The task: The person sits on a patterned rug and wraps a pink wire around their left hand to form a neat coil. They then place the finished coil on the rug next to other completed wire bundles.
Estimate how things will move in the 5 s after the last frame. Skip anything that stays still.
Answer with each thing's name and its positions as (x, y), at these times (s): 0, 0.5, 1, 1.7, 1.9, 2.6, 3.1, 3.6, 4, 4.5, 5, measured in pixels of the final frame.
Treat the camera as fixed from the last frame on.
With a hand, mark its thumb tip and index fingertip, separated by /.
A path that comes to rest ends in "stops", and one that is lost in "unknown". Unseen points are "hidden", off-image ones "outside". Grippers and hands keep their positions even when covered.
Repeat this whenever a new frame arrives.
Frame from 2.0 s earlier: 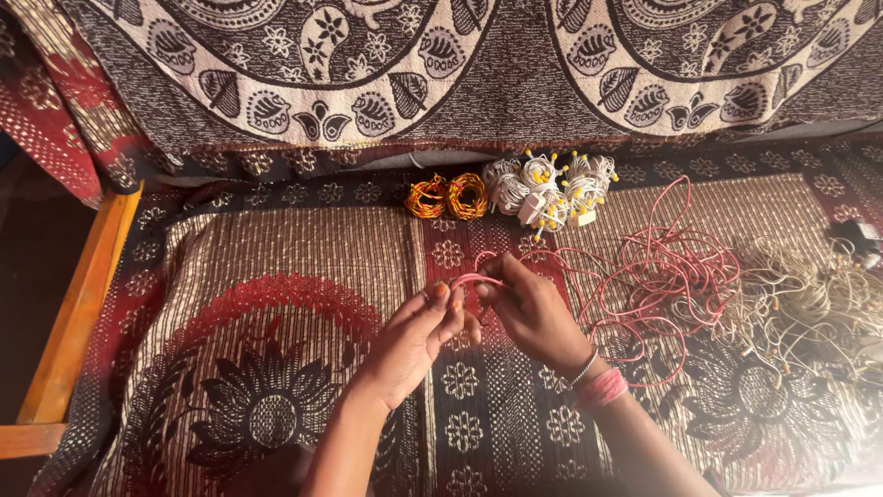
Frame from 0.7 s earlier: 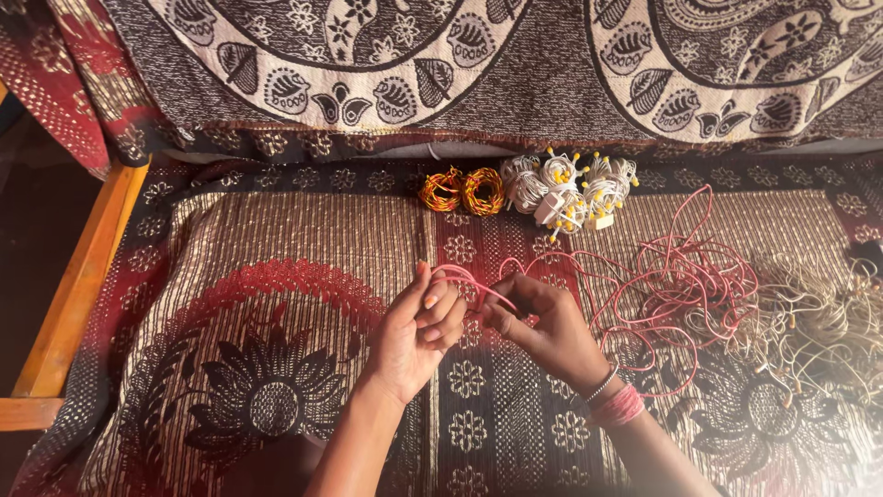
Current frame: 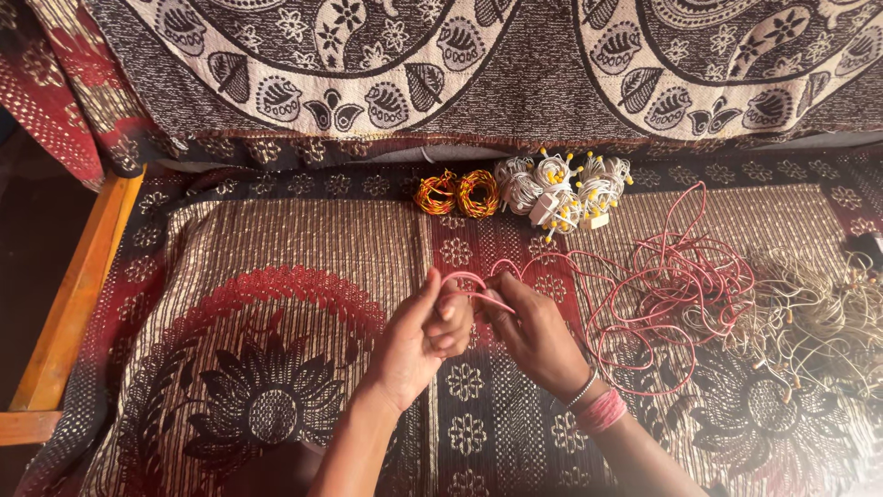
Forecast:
pink wire: (466, 280) (478, 289) (480, 282) (488, 280) (485, 281) (489, 283) (495, 294) (434, 269) (396, 309) (495, 302) (473, 323)
left hand: (434, 274)/(443, 322) (453, 286)/(471, 309) (444, 285)/(460, 337) (469, 299)/(492, 338) (474, 300)/(487, 333) (476, 294)/(494, 330) (492, 305)/(531, 303) (440, 283)/(447, 270) (365, 249)/(382, 227) (426, 291)/(441, 278) (456, 305)/(465, 351)
right hand: (488, 303)/(493, 306) (476, 305)/(491, 295) (513, 265)/(503, 287) (486, 297)/(482, 295) (491, 291)/(491, 292) (503, 270)/(504, 282) (519, 278)/(515, 286) (463, 314)/(459, 329) (420, 368)/(438, 380) (438, 369)/(440, 339) (499, 310)/(513, 303)

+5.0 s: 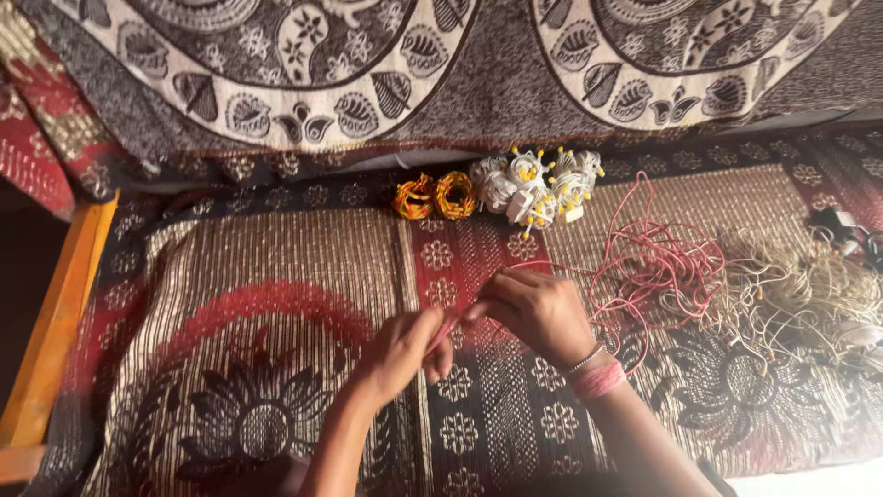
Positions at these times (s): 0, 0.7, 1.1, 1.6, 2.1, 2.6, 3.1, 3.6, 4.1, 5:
pink wire: (450, 326) (476, 306) (422, 286) (380, 278) (386, 330) (412, 282) (444, 326) (499, 283) (364, 242) (445, 248)
left hand: (432, 309)/(445, 354) (454, 320)/(484, 353) (380, 276)/(429, 267) (335, 271)/(365, 239) (358, 269)/(376, 247) (415, 302)/(416, 268) (432, 319)/(430, 313) (426, 311)/(428, 323) (277, 276)/(302, 302) (429, 307)/(430, 342)
right hand: (473, 311)/(486, 303) (505, 277)/(517, 271) (472, 295)/(481, 290) (422, 332)/(435, 331) (396, 369)/(406, 359) (416, 365)/(428, 349) (446, 340)/(460, 330) (635, 232)/(638, 229) (687, 298)/(729, 249) (468, 321)/(451, 277)

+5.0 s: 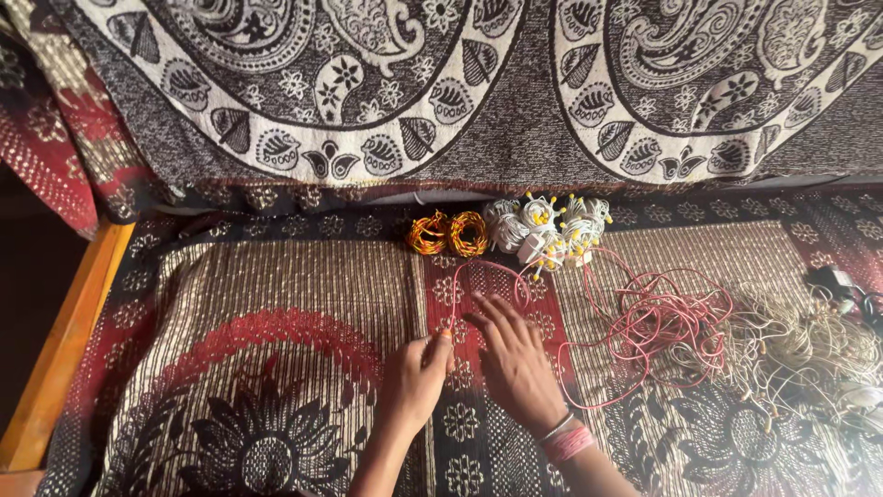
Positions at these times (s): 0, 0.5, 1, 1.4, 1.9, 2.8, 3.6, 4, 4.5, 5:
pink wire: (461, 279) (464, 349) (436, 327) (407, 334) (439, 352) (493, 350) (431, 326) (392, 316) (463, 328) (491, 342)
left hand: (442, 337)/(442, 372) (451, 347)/(450, 383) (379, 300)/(437, 317) (363, 305)/(424, 301) (424, 321)/(436, 325) (488, 353)/(491, 392) (378, 303)/(446, 313) (339, 305)/(401, 281) (459, 339)/(449, 353) (478, 352)/(480, 388)
right hand: (483, 353)/(468, 309) (473, 361)/(471, 339) (465, 375)/(462, 354) (435, 397)/(441, 385) (451, 381)/(460, 375) (503, 333)/(509, 327) (466, 364)/(469, 353) (432, 398)/(442, 389) (473, 360)/(487, 352) (504, 324)/(514, 323)

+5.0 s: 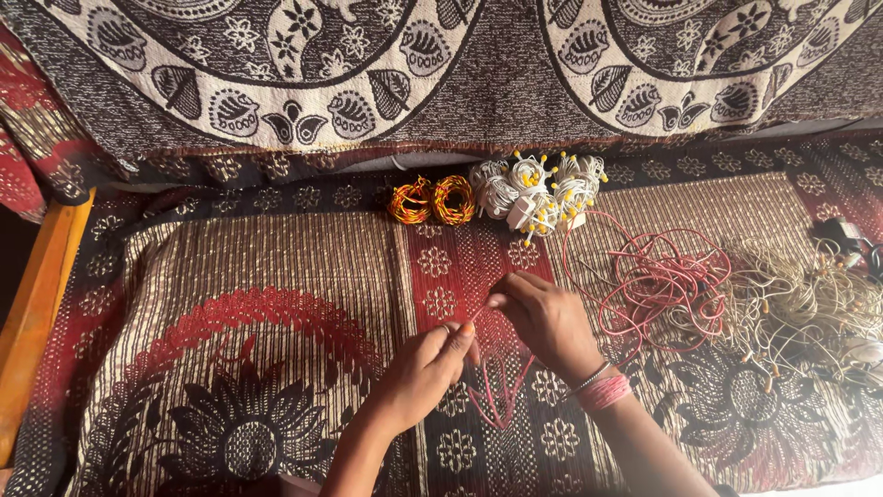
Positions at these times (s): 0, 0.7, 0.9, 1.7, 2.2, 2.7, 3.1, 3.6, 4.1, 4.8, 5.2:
pink wire: (477, 318) (394, 309) (401, 310) (401, 281) (453, 310) (444, 257) (310, 238) (319, 254) (321, 270) (332, 273) (377, 268)
left hand: (464, 329)/(468, 365) (322, 288)/(416, 289) (319, 291)/(420, 273) (429, 297)/(395, 266) (439, 318)/(423, 313) (376, 267)/(388, 297) (235, 254)/(271, 271) (227, 269)/(246, 273) (271, 257)/(294, 260) (289, 254)/(301, 265) (324, 250)/(341, 275)
right hand: (490, 299)/(501, 296) (420, 358)/(431, 351) (416, 365)/(429, 349) (429, 359)/(423, 324) (485, 296)/(489, 289) (509, 279)/(510, 269) (704, 203)/(686, 202) (687, 221)/(662, 234) (509, 286)/(506, 248) (480, 319)/(454, 303) (569, 275)/(553, 260)

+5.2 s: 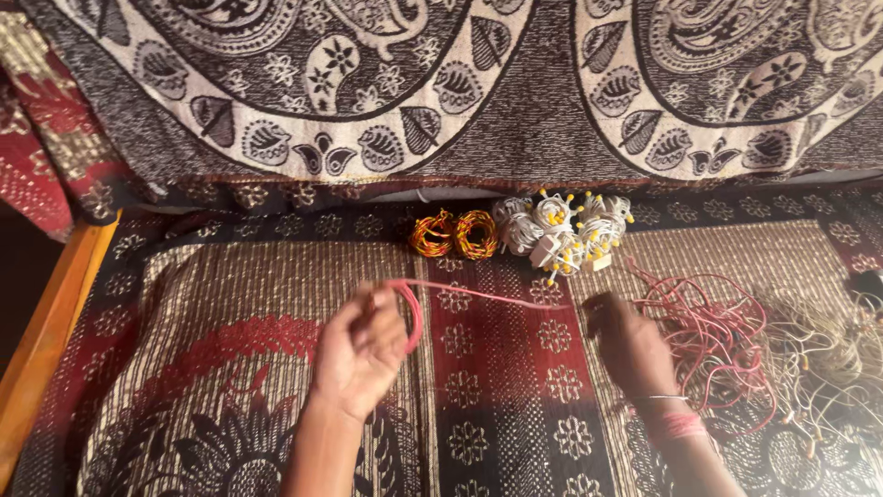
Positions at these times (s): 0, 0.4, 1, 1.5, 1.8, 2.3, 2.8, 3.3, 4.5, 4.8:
pink wire: (411, 301) (334, 297) (436, 310) (503, 347) (511, 340) (451, 318) (400, 306) (431, 318) (480, 345) (484, 344)
left hand: (362, 280)/(378, 308) (242, 287)/(338, 264) (431, 311)/(436, 310) (501, 357)/(483, 369) (500, 355)/(512, 378) (400, 293)/(474, 296) (319, 291)/(406, 272) (448, 327)/(426, 302) (474, 351)/(459, 362) (472, 334)/(474, 374)
right hand: (606, 320)/(589, 303) (493, 396)/(483, 400) (539, 365)/(534, 368) (574, 308)/(575, 312) (569, 309)/(567, 311) (494, 351)/(498, 348) (451, 378)/(456, 380) (460, 393)/(461, 380) (520, 344)/(530, 290) (494, 350)/(494, 304)

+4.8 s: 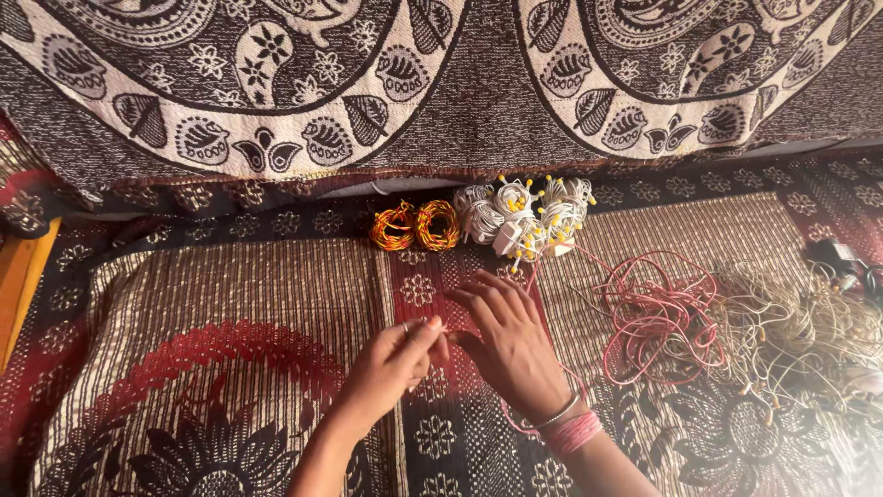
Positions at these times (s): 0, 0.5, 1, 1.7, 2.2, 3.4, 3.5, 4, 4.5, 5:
pink wire: (447, 333) (405, 299) (323, 289) (471, 339) (392, 289) (210, 297) (214, 295) (377, 308) (446, 336) (461, 343)
left hand: (433, 324)/(438, 363) (324, 283)/(411, 296) (331, 284)/(349, 275) (466, 338)/(470, 363) (342, 282)/(373, 286) (121, 306)/(194, 259) (150, 290)/(199, 257) (412, 326)/(385, 315) (441, 351)/(436, 353) (476, 363)/(476, 345)
right hand: (455, 339)/(452, 291) (441, 368)/(446, 325) (396, 414)/(401, 402) (499, 319)/(503, 310) (453, 342)/(470, 314) (473, 403)/(484, 413) (484, 394)/(491, 402) (591, 266)/(577, 279) (474, 334)/(463, 304) (482, 320)/(471, 313)

